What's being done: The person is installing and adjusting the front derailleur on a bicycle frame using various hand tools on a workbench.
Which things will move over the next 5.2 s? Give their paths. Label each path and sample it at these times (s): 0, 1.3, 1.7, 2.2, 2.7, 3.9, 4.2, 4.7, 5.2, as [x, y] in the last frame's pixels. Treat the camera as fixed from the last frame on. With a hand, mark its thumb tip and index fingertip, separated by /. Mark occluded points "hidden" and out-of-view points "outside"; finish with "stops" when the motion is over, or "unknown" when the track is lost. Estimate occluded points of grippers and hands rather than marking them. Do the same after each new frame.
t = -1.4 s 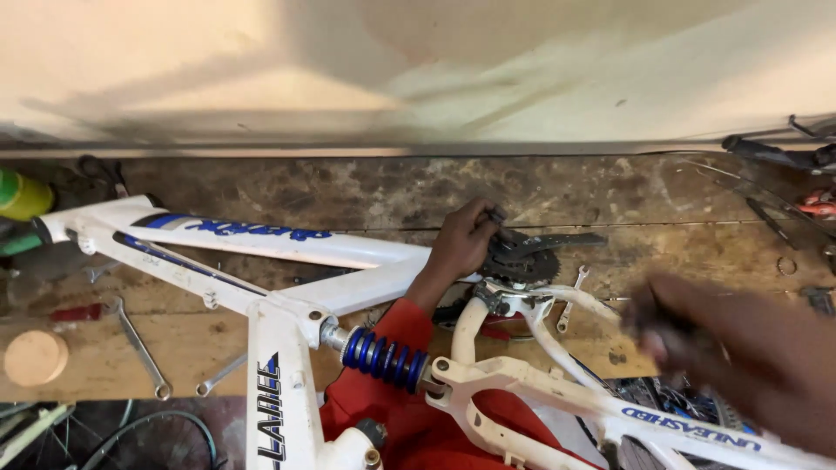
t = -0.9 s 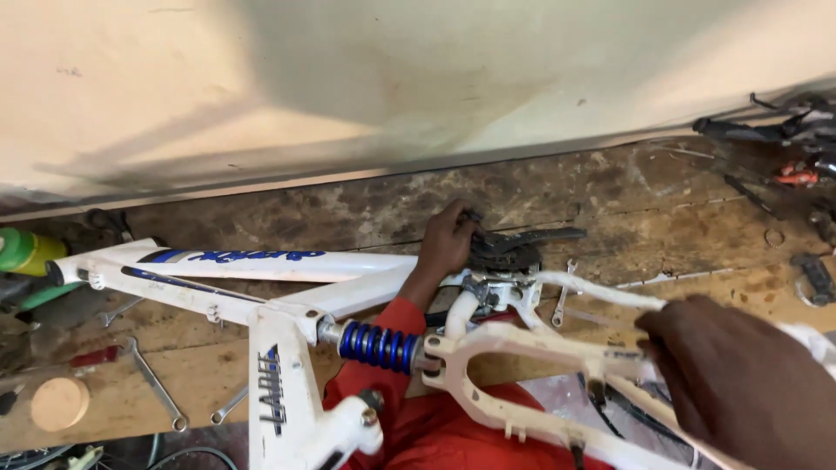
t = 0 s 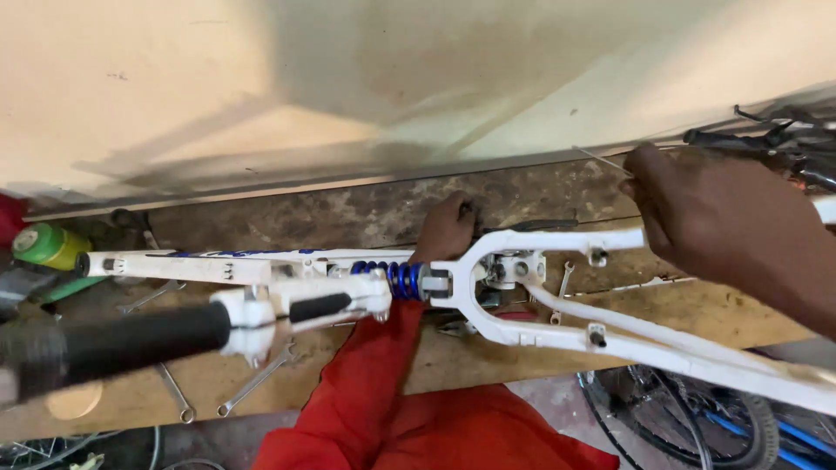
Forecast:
white bicycle frame with blue spring: [337, 277] [335, 187] stops
small black-handled screwdriver: [617, 167] [716, 106] [534, 248] [411, 321] [418, 323] [399, 332] stops
small round black cap: hidden [462, 305] [462, 305] [462, 305] [462, 305] [462, 305] [462, 305] [462, 305] [404, 331]
left hand: [472, 211]/[474, 207] [434, 201]/[445, 190] [383, 267]/[388, 261] [360, 329]/[357, 326] [386, 325]/[386, 321] [389, 318]/[393, 325] [364, 320]/[366, 322] [354, 338]/[353, 333] [358, 358]/[365, 346]
right hand: [636, 202]/[649, 182] [733, 153]/[729, 124] [543, 263]/[540, 249] [415, 330]/[415, 328] [412, 339]/[416, 323] [404, 320]/[401, 313] [407, 311]/[403, 305] [426, 314]/[428, 291] [374, 353]/[372, 333]

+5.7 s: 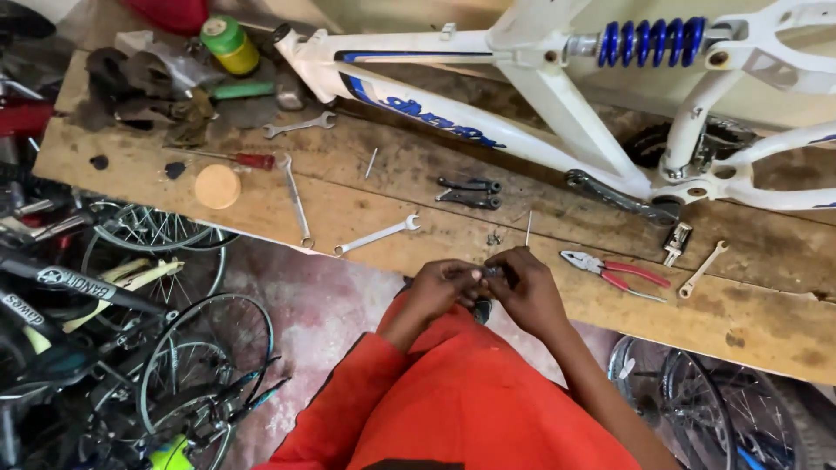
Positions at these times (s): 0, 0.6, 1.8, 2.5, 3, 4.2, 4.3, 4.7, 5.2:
pair of black brake arms: [468, 193] [468, 193] [468, 193] [449, 191] [451, 195] [404, 215] [403, 217] [412, 228] [463, 254]
small round black cap: [489, 272] hidden [390, 197] stops
left hand: [478, 274]/[480, 269] [398, 220]/[403, 218] [358, 195]/[369, 177] [378, 202]/[381, 189] [363, 201]/[357, 176] [394, 197]/[403, 202] [394, 195]/[404, 199] [405, 210]/[419, 211] [466, 240]/[469, 234]
right hand: [486, 282]/[488, 263] [410, 240]/[410, 222] [405, 237]/[410, 226] [449, 214]/[455, 177] [453, 203]/[452, 186] [406, 210]/[404, 195] [409, 218]/[408, 200] [415, 237]/[421, 219] [455, 289]/[483, 258]

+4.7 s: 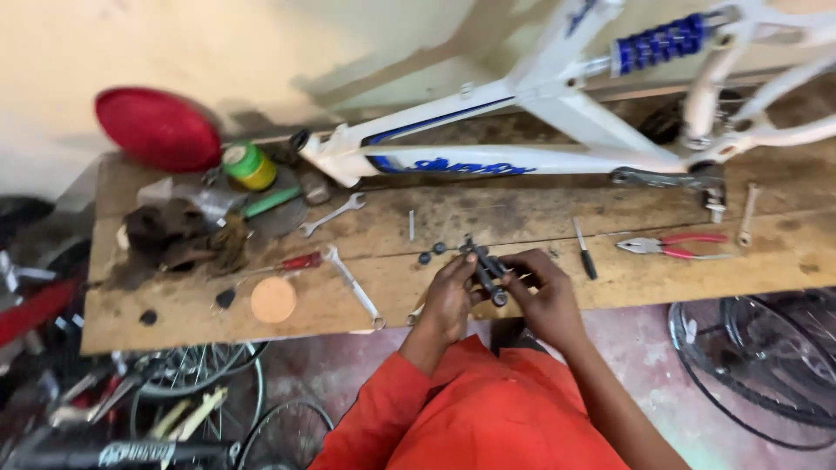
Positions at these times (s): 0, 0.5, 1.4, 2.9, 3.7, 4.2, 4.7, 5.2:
pair of black brake arms: [485, 270] [544, 277] [726, 258] outside outside stops
left hand: [475, 256]/[485, 252] [542, 263]/[536, 257] [725, 251]/[715, 243] outside outside outside [731, 148]/[743, 163] [728, 200]/[727, 209]
right hand: [504, 277]/[502, 259] [566, 312]/[578, 274] [763, 278]/[780, 246] outside outside outside outside [802, 229]/[791, 227]

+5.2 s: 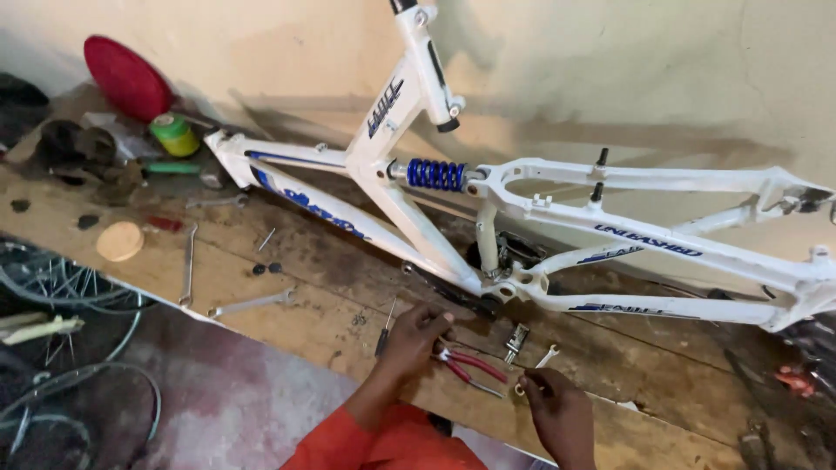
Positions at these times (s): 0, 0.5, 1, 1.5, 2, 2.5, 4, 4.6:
white bicycle frame with blue spring: [389, 171] [389, 171] [389, 171] [389, 171] [387, 171] [388, 170] [366, 160] [369, 189]
left hand: [450, 315]/[451, 324] [415, 268]/[417, 273] [351, 223]/[355, 224] [393, 245]/[398, 242] [444, 189]/[448, 165] [445, 186]/[441, 178] [410, 41]/[409, 8] outside
right hand: [523, 380]/[524, 378] [487, 366]/[488, 367] [399, 321]/[396, 325] [462, 326]/[456, 328] [436, 319]/[433, 329] [469, 270]/[463, 287] [475, 195]/[499, 192] [465, 221]/[494, 230]

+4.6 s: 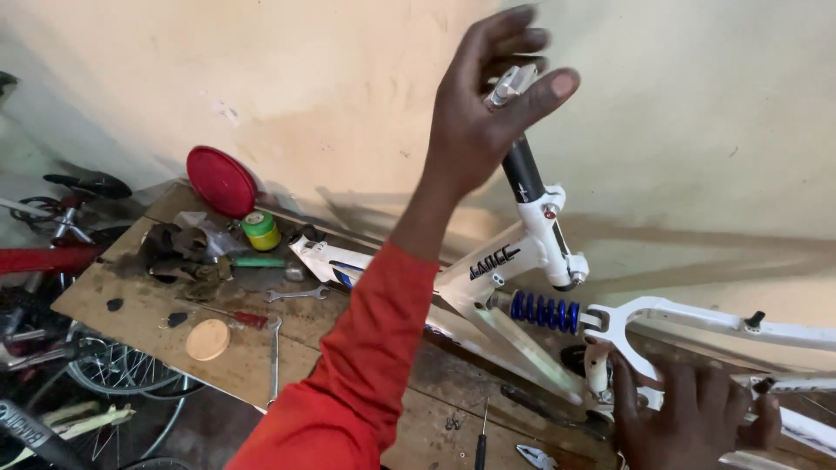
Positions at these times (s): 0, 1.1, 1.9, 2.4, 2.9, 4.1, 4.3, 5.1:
white bicycle frame with blue spring: [489, 303] [495, 287] [508, 286] [503, 286] stops
left hand: [565, 83]/[533, 19] [526, 226]/[507, 201] [500, 265]/[476, 246] [506, 267]/[468, 233] [508, 364]/[503, 355] [464, 439]/[462, 413] [465, 436]/[461, 419] outside/[599, 463]
right hand: [618, 349]/[656, 361] [611, 308]/[649, 321] [636, 305]/[663, 308] [642, 322]/[682, 287] [566, 396]/[569, 386] outside/[515, 456] [517, 469]/[520, 455] outside

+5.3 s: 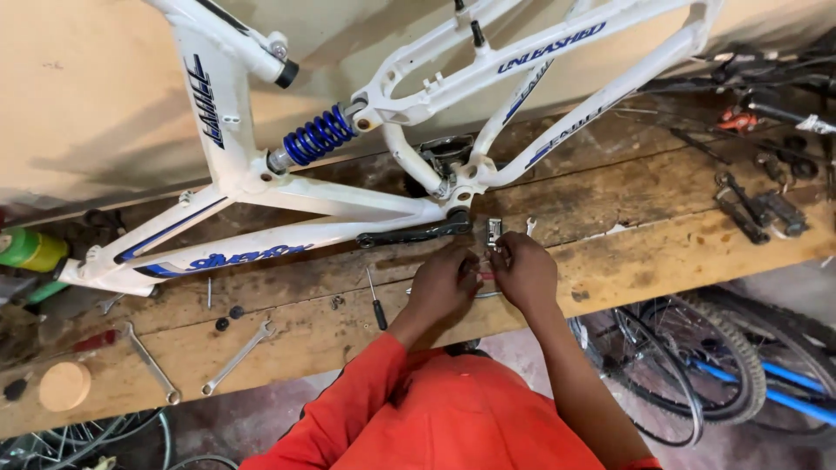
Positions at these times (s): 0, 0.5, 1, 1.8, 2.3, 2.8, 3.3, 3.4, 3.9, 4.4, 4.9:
white bicycle frame with blue spring: [270, 168] [270, 168] [270, 168] [270, 168] [270, 168] [270, 168] [270, 168] [270, 168] [270, 168] [279, 171] [271, 198]
silver metal clamp with bolt: [494, 234] [488, 240] [484, 263] [367, 238] [358, 226] [360, 238] [361, 237] [363, 237] [357, 240] [363, 152] [362, 154]
left hand: [479, 275]/[479, 260] [449, 281]/[448, 266] [443, 302]/[442, 263] [323, 249]/[321, 218] [305, 234]/[306, 203] [321, 242]/[327, 226] [338, 236]/[340, 227] [337, 234]/[341, 229] [332, 234]/[338, 232] outside outside
right hand: [492, 255]/[499, 249] [481, 259]/[494, 240] [496, 260]/[486, 266] [375, 247]/[377, 231] [363, 245]/[361, 218] [355, 243]/[356, 237] [343, 241]/[346, 239] [348, 239]/[349, 237] [349, 254]/[344, 244] [347, 130]/[344, 122] [310, 121]/[300, 124]

